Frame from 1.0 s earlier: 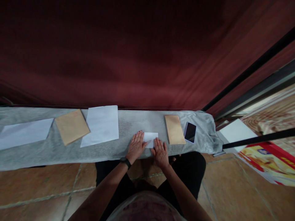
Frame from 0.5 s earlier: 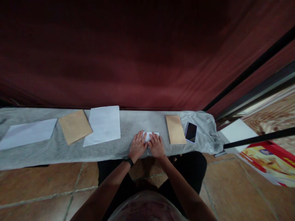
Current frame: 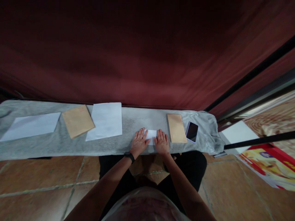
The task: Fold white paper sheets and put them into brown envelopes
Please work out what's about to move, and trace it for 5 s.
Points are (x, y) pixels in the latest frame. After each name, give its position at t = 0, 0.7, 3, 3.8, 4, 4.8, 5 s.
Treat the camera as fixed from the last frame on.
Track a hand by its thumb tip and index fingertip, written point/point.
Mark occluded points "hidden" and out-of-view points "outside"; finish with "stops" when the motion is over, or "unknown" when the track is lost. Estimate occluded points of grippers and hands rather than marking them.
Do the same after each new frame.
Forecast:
left hand: (149, 140)/(147, 131) (154, 148)/(154, 138) (142, 137)/(141, 127) (152, 147)/(153, 138) (152, 148)/(153, 138) (142, 139)/(141, 130) (139, 138)/(139, 130)
right hand: (155, 138)/(158, 131) (155, 139)/(158, 131) (160, 140)/(162, 134) (155, 145)/(155, 138) (152, 141)/(152, 135) (152, 140)/(154, 133) (152, 140)/(154, 133)

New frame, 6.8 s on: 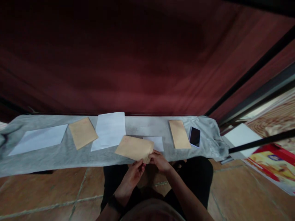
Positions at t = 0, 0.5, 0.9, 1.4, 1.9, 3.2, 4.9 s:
folded white paper: (155, 143) (155, 143) (155, 143) (155, 143) (151, 143) (153, 149) (155, 146)
brown envelope: (135, 149) (140, 152) (142, 152) (140, 153) (126, 157) (122, 160) (131, 159)
left hand: (143, 160)/(142, 163) (149, 164)/(146, 148) (143, 160)/(148, 146) (143, 162)/(148, 146) (130, 164)/(131, 147) (129, 167)/(128, 149) (138, 167)/(136, 147)
right hand: (148, 155)/(145, 155) (155, 152)/(152, 153) (157, 151)/(155, 150) (154, 158)/(152, 157) (156, 143)/(153, 138) (155, 144)/(154, 143) (153, 152)/(153, 152)

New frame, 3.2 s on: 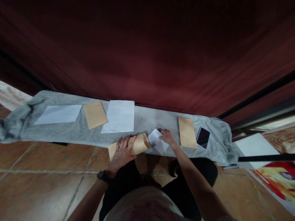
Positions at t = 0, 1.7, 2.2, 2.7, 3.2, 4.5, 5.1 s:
brown envelope: (129, 147) (137, 147) (141, 144) (145, 143) (153, 132) (154, 128) (154, 128)
left hand: (134, 154)/(135, 137) (142, 156)/(143, 137) (145, 154)/(147, 136) (147, 153)/(151, 135) (151, 142)/(146, 128) (159, 130)/(160, 123) (159, 133)/(161, 126)
right hand: (160, 138)/(160, 136) (159, 145)/(159, 145) (164, 143)/(163, 145) (162, 144)/(164, 140) (166, 141)/(165, 142) (159, 146)/(157, 139) (160, 145)/(157, 139)

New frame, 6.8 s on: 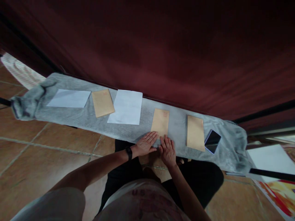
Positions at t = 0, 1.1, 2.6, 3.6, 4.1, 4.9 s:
left hand: (157, 150)/(158, 137) (167, 121)/(167, 114) unknown
right hand: (160, 147)/(161, 138) (159, 145)/(161, 137) (161, 145)/(164, 136) (166, 142)/(164, 141) (161, 146)/(164, 137) (161, 146)/(165, 136)

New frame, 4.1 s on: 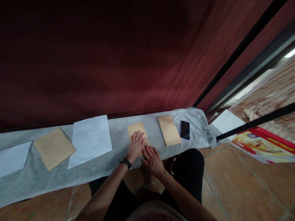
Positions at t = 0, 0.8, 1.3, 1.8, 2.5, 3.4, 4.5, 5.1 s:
left hand: (144, 141)/(144, 134) (146, 136)/(147, 128) (146, 151)/(149, 142) (146, 166)/(148, 154) (142, 170)/(142, 157) (141, 169)/(143, 157) (142, 171)/(144, 158) (147, 149)/(148, 140)
right hand: (143, 161)/(143, 150) (143, 161)/(143, 149) (150, 155)/(149, 146) (147, 159)/(145, 150) (141, 155)/(139, 147) (140, 134)/(141, 127) (148, 159)/(145, 150) (150, 161)/(147, 152)

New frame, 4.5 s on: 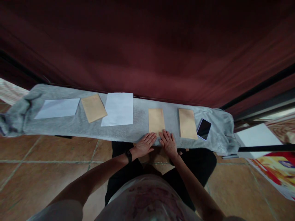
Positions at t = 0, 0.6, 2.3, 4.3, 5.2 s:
brown envelope: (157, 122) (157, 121) (158, 122) (190, 123) (189, 124)
white paper sheet: (118, 109) (118, 109) (118, 109) (118, 110) (125, 114)
left hand: (154, 149)/(157, 138) (162, 132)/(164, 125) (153, 130)/(152, 129) (138, 126)/(135, 120) (137, 126)/(141, 122)
right hand: (161, 141)/(160, 133) (162, 143)/(161, 135) (162, 142)/(162, 133) (189, 135)/(185, 139) (180, 140)/(178, 140)

